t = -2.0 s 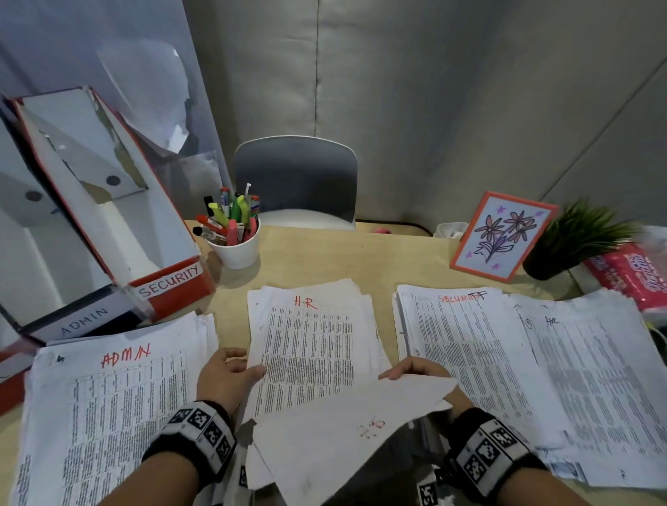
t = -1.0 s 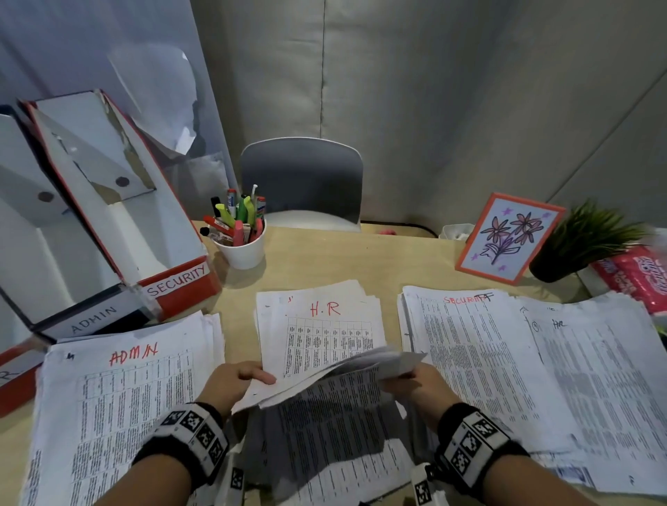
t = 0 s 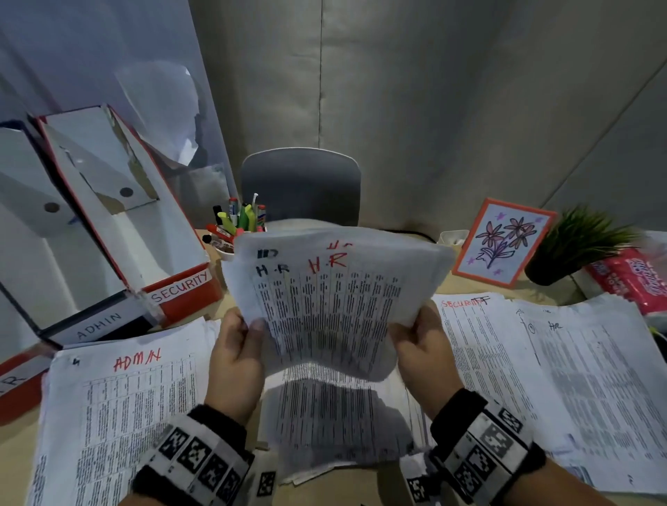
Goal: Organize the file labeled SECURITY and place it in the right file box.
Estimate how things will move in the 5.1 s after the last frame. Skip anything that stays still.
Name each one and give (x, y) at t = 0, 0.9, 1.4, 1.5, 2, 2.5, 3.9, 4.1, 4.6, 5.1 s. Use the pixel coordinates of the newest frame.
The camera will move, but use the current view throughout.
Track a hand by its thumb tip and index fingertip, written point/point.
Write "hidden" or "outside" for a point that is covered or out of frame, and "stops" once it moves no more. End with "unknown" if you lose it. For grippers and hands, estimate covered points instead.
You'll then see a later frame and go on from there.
bunch of printed sheets marked HR in black and red: (331, 339) (336, 338) hidden hidden hidden (606, 389) stops
bunch of printed sheets marked H.R with torn top edge: hidden hidden (342, 361) (342, 361) (342, 361) (342, 361) (382, 368) (374, 376) (315, 402) (316, 430)
left hand: (260, 320)/(267, 320) (293, 348)/(291, 346) unknown
right hand: (391, 323)/(390, 298) (407, 340)/(403, 349) unknown

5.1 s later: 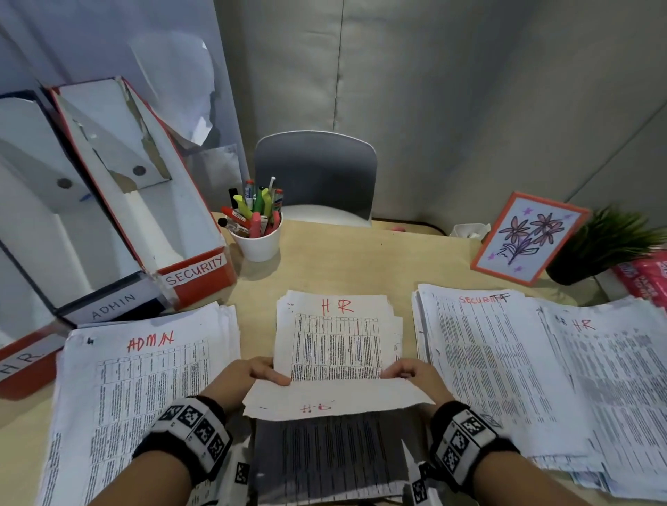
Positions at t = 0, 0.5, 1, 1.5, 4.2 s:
left hand: (282, 393)/(290, 386) (281, 363)/(278, 364) (272, 368)/(265, 366) (270, 386)/(275, 389) unknown
right hand: (389, 391)/(385, 383) (397, 392)/(387, 388) (395, 395)/(385, 389) (390, 386)/(388, 369) unknown

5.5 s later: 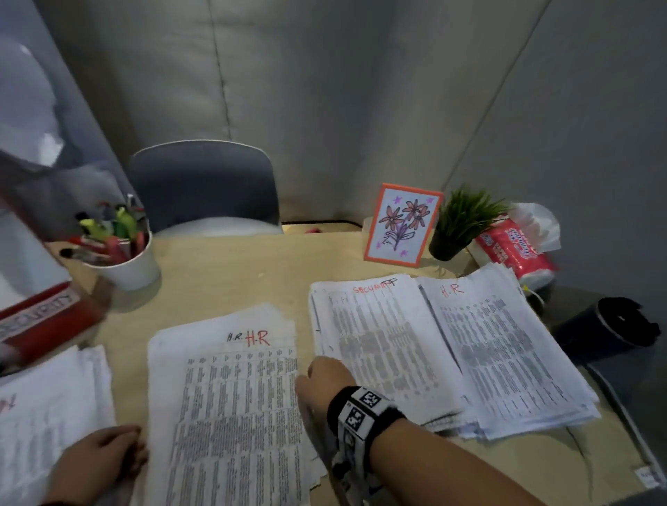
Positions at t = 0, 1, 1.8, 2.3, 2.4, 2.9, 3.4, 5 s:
bunch of printed sheets marked H.R. in black and large red letters: (231, 417) (290, 361) (200, 424) (196, 461) (198, 457) (200, 459) (206, 444) (181, 379)

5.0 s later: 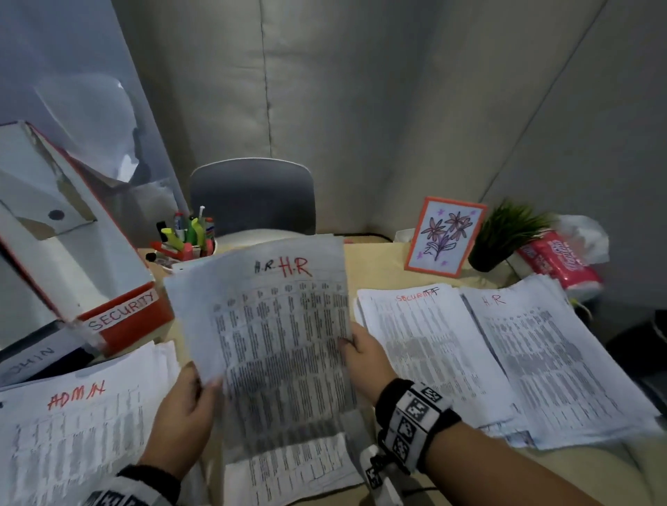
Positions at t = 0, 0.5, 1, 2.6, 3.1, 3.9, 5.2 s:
bunch of printed sheets marked H.R. in black and large red letters: (279, 360) hidden hidden (551, 365) stops
bunch of printed sheets marked H-R in red: hidden (314, 375) (314, 375) (314, 375) (289, 416) (337, 362) (267, 474)

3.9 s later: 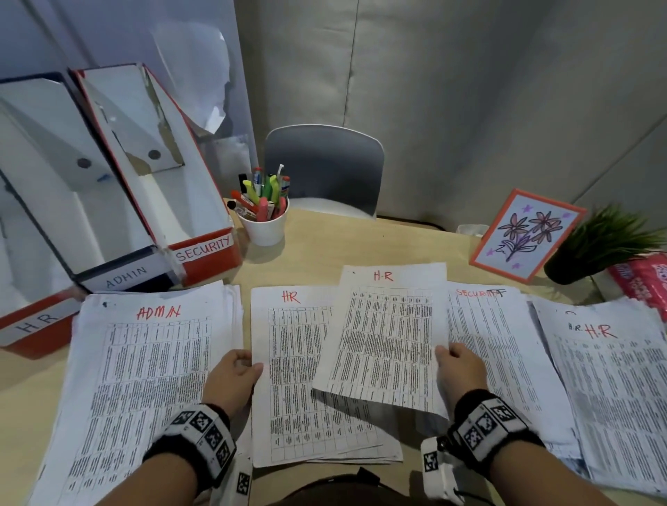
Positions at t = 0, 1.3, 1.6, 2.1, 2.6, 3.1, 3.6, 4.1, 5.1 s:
bunch of printed sheets marked H-R in red: (384, 339) (310, 424) (309, 428) (319, 417) (326, 416) (335, 422) (343, 406) (337, 412) (339, 405)
left hand: (259, 365)/(254, 358) (259, 373)/(272, 376) (277, 373)/(264, 357) (271, 378)/(277, 360) (269, 382)/(277, 389) (268, 360)/(277, 370) (281, 367)/(265, 358) (267, 382)/(281, 377) (267, 376)/(255, 363)
right hand: (441, 348)/(437, 360) (381, 388)/(373, 387) (369, 391)/(372, 390) (367, 380)/(375, 384) (384, 381)/(378, 378) (394, 376)/(386, 370) (396, 387)/(395, 384) (386, 382)/(390, 378) (391, 386)/(396, 381)

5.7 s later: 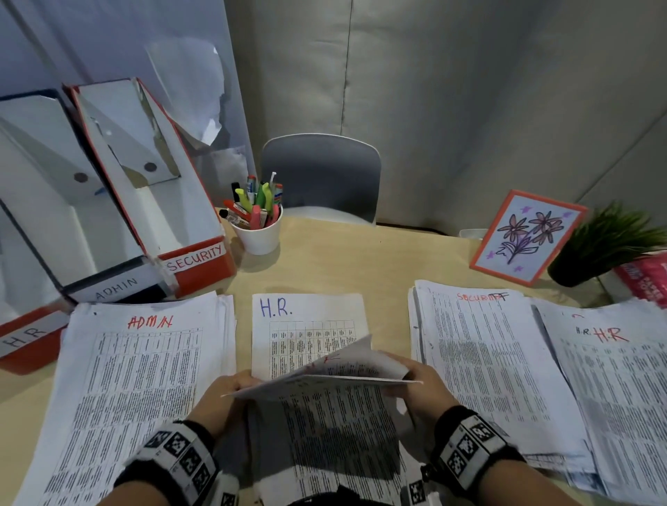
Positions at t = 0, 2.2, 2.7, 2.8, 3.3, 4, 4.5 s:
bunch of printed sheets marked H-R in red: (328, 417) (412, 328) (503, 359) (521, 365) (604, 392) (593, 393) (594, 407)
left hand: (264, 389)/(271, 401) (295, 365)/(300, 356) unknown
right hand: (381, 388)/(382, 382) (487, 329)/(475, 328) unknown

